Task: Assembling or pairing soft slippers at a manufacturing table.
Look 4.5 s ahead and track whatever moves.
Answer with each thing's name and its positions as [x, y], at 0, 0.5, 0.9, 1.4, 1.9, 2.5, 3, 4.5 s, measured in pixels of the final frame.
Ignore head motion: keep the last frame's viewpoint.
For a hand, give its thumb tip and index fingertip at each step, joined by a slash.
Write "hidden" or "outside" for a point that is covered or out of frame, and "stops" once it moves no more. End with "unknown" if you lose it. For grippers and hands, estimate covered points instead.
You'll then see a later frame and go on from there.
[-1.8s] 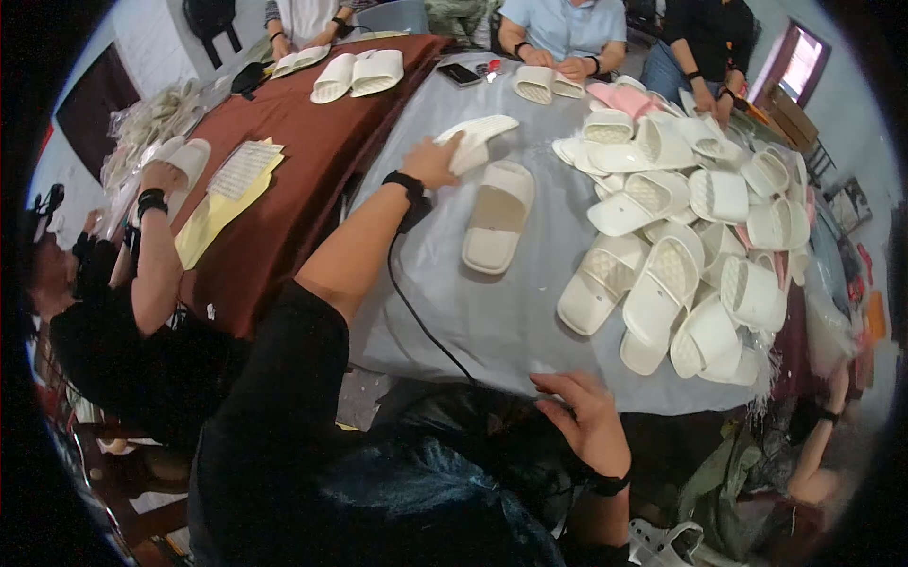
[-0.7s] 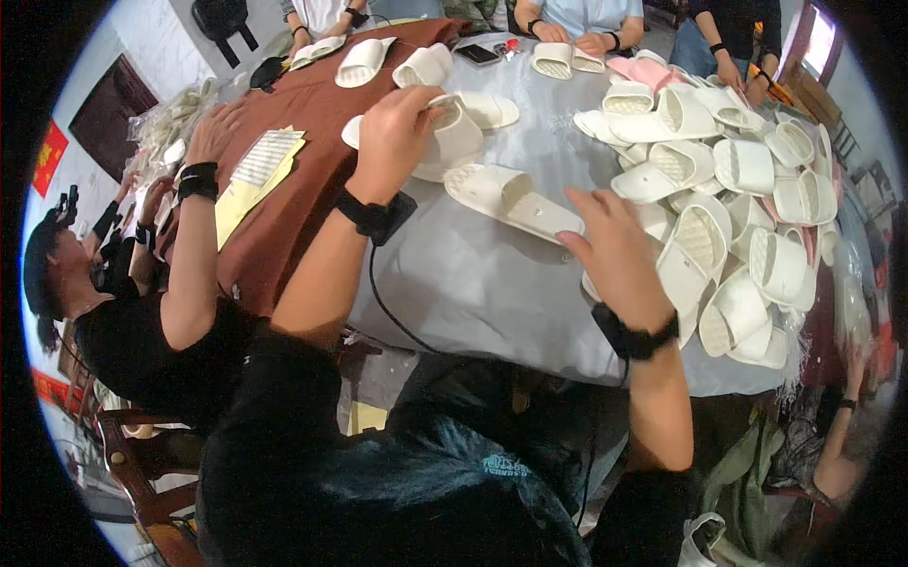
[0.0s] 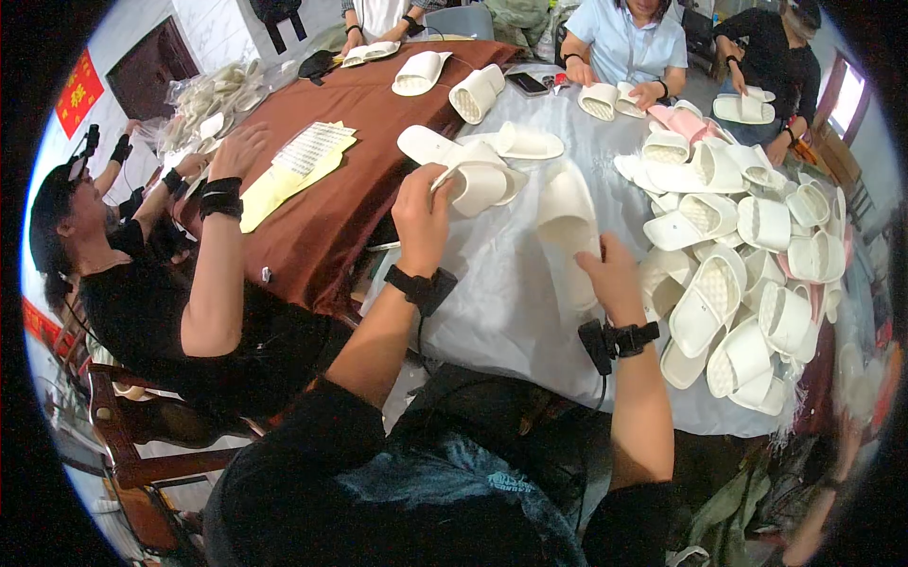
white slide slipper: [570, 234] [619, 201] [584, 271] [607, 302] [585, 266] [582, 247] [588, 267] [583, 270]
white slide slipper: [480, 186] [462, 197] [392, 181] [426, 203] [475, 287] [508, 267] [530, 263] [544, 248]
left hand: [446, 183]/[441, 171] [428, 181]/[419, 168] [411, 166]/[410, 149] [443, 183]/[439, 168] [503, 219]/[512, 204] [514, 212]/[517, 200] [542, 207]/[547, 196] [537, 205]/[541, 191]
right hand: [579, 251]/[589, 247] [639, 226]/[656, 201] [635, 283]/[599, 291] [672, 258]/[664, 277] [645, 307]/[635, 305] [594, 278]/[603, 248] [593, 307]/[598, 279] [597, 257]/[606, 222]

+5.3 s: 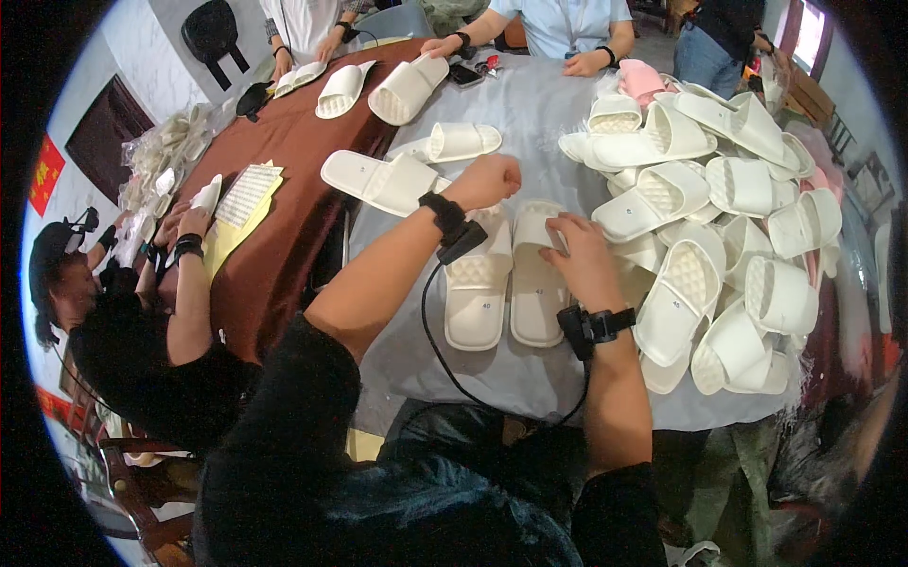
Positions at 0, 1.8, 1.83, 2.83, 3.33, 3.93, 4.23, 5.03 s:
white slide slipper: [539, 272] [532, 322] stops
left hand: [516, 186]/[515, 186] [510, 233]/[513, 226] [512, 233]/[514, 223] [524, 239]/[524, 229] [523, 238]/[523, 225] [526, 250]/[523, 239] [524, 247]/[521, 238] [528, 254]/[525, 247]
right hand: [545, 255]/[552, 223] [562, 228]/[561, 221] [561, 228]/[560, 221] [554, 238]/[560, 233] [544, 244]/[547, 236] [536, 248]/[540, 243] [541, 248]/[541, 241] [542, 256]/[545, 250]

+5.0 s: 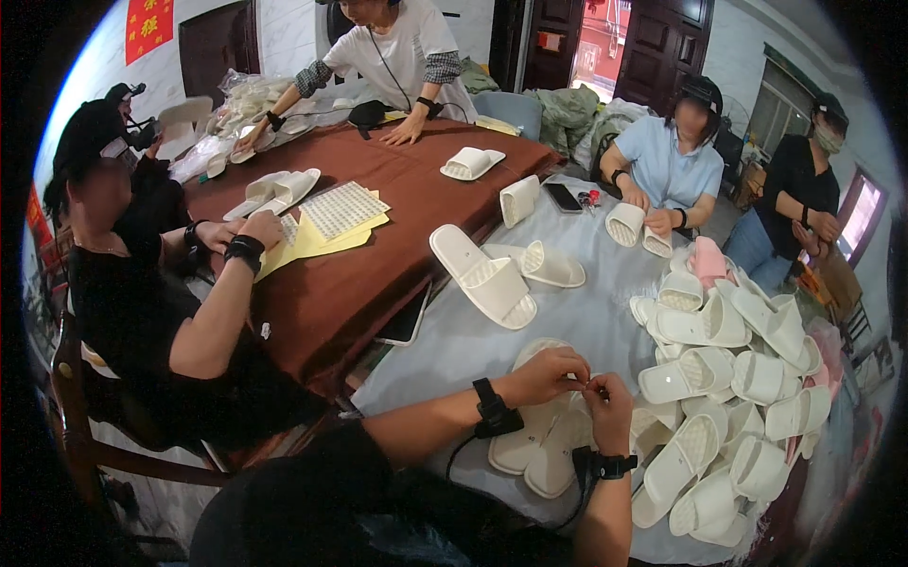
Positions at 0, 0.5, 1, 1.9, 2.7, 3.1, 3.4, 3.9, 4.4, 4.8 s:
left hand: [579, 387]/[581, 381] [582, 384]/[581, 375] [580, 380]/[582, 370] [579, 381]/[579, 373] [580, 379]/[579, 371] [575, 380]/[577, 373] [533, 246]/[522, 212] [600, 390]/[612, 390] [584, 408]/[603, 413] [584, 409]/[603, 414]

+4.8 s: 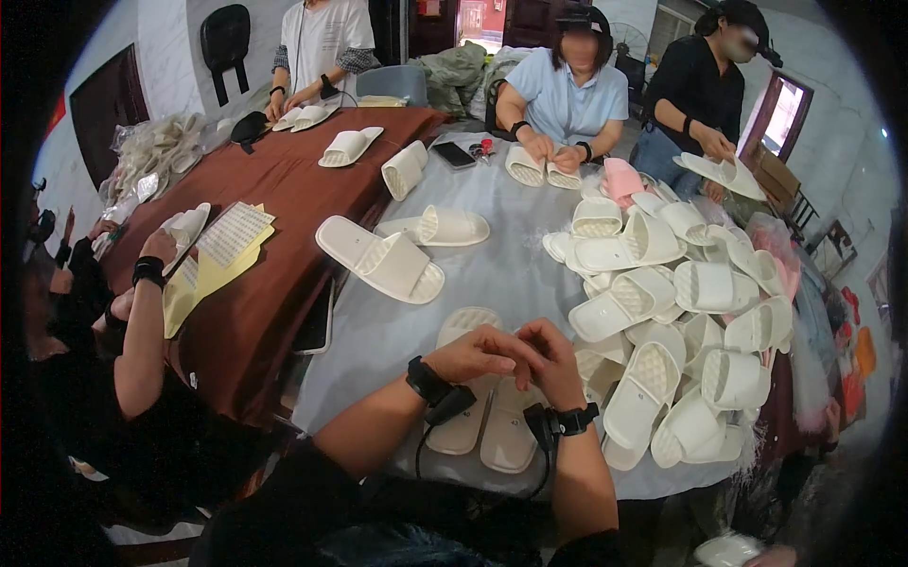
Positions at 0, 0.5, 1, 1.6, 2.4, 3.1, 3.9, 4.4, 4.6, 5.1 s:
white slide slipper: [512, 418] [512, 418] [512, 418] [512, 418] [512, 418] [516, 393] [663, 302] [798, 289] [814, 290] hidden
white slide slipper: [463, 386] [463, 386] [463, 386] [463, 386] [463, 386] [463, 386] [646, 319] [789, 290] [801, 278] hidden
white slide slipper: [380, 259] [380, 259] [380, 259] [380, 259] [380, 259] [399, 272] [426, 302] [507, 389] [499, 399] [499, 399]
left hand: [510, 372]/[536, 369] [516, 374]/[543, 368] [515, 373]/[543, 366] [515, 373]/[540, 367] [503, 333]/[518, 329] [408, 290]/[414, 265] [422, 322]/[438, 299] [515, 435]/[539, 399] [500, 427]/[527, 394] [414, 403]/[429, 374]
right hand: [520, 345]/[522, 339] [529, 341]/[523, 338] [529, 340]/[524, 338] [524, 345]/[523, 339] [523, 340]/[523, 338] [483, 426]/[480, 399] [660, 329]/[688, 294] [754, 280]/[764, 257] [755, 283]/[767, 266] [729, 333]/[735, 318]

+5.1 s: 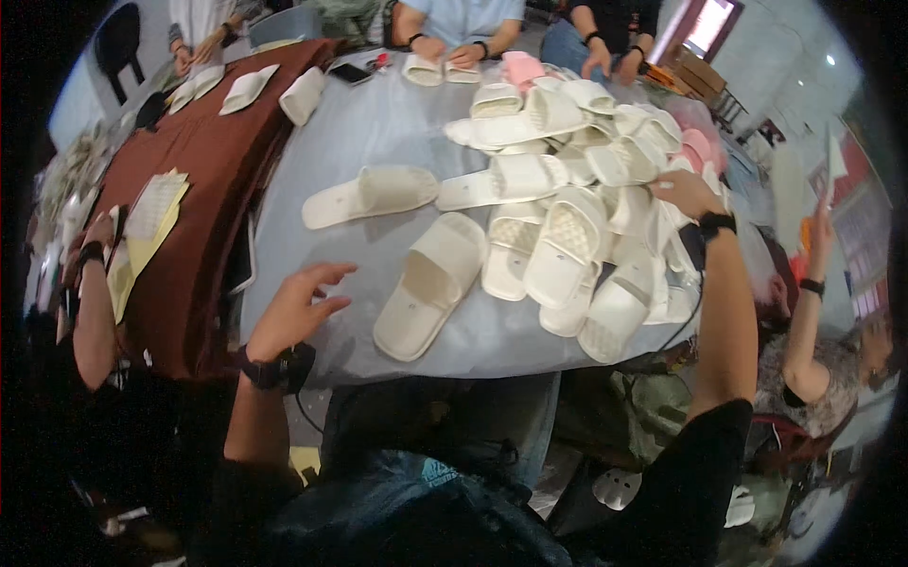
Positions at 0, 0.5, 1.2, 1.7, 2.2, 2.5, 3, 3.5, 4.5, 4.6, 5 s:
white slide slipper: [370, 196] [364, 193] [359, 277] [368, 283] stops
left hand: [343, 303]/[351, 271] [359, 203]/[370, 170] [373, 302]/[387, 258] [421, 226]/[420, 219] [402, 198]/[401, 198] [393, 205]/[394, 206] [393, 213]/[393, 212] [391, 218]/[392, 219] stops
right hand: [650, 193]/[655, 180] [546, 291]/[536, 249] [465, 275]/[451, 241] [471, 272]/[456, 242] [444, 251]/[443, 244] [422, 220]/[425, 199] [406, 205]/[412, 205] stops

